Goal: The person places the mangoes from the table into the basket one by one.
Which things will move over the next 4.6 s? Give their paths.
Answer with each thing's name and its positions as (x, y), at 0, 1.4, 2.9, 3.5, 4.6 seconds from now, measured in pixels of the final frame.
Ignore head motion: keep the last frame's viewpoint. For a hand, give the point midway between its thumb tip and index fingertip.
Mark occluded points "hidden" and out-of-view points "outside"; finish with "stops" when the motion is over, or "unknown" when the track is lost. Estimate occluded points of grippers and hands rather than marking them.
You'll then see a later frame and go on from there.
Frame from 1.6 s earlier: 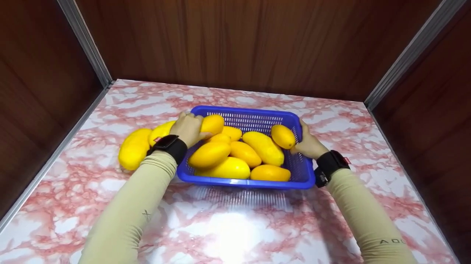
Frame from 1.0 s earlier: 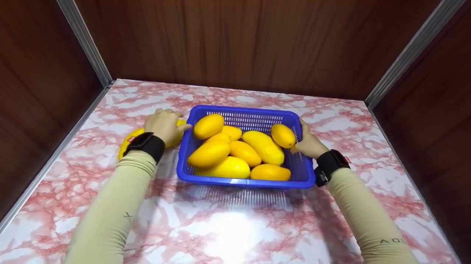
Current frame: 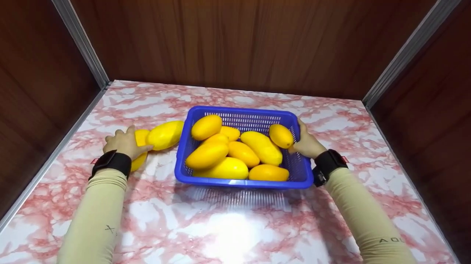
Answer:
large yellow mango: (135, 149) (133, 144) (159, 122) (180, 119) (216, 120)
left hand: (147, 134) (139, 141) (161, 118) (182, 116) (218, 117)

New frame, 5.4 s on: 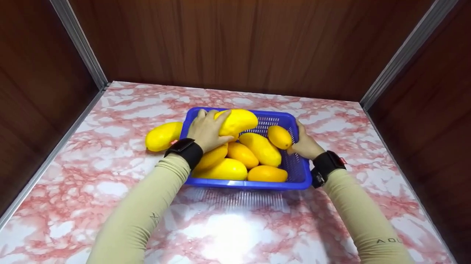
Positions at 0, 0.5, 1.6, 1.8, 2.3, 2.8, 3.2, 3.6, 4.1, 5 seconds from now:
large yellow mango: (234, 122) (243, 124) stops
left hand: (236, 121) (244, 123) (236, 125) (232, 123) (213, 120) (200, 122) (189, 119) (182, 124) (175, 130) (173, 134)

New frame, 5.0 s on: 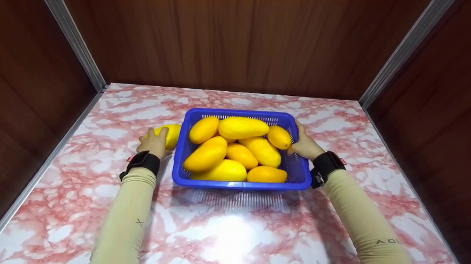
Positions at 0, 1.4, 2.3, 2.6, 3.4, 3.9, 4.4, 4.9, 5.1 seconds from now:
large yellow mango: (165, 136) (162, 125) (182, 112) (188, 112) (197, 115) (208, 117) (217, 123) (233, 128) (241, 131)
left hand: (172, 136) (168, 123) (185, 113) (191, 113) (201, 115) (212, 116) (220, 121) (234, 128) (242, 131)

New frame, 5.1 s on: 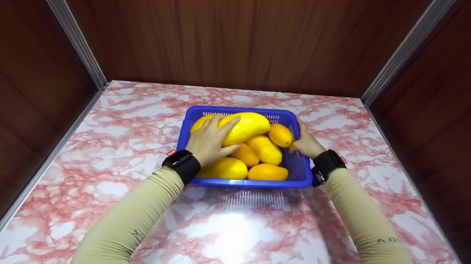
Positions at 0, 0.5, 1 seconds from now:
large yellow mango: (243, 128) (250, 139) (252, 145)
left hand: (243, 129) (253, 138) (254, 146)

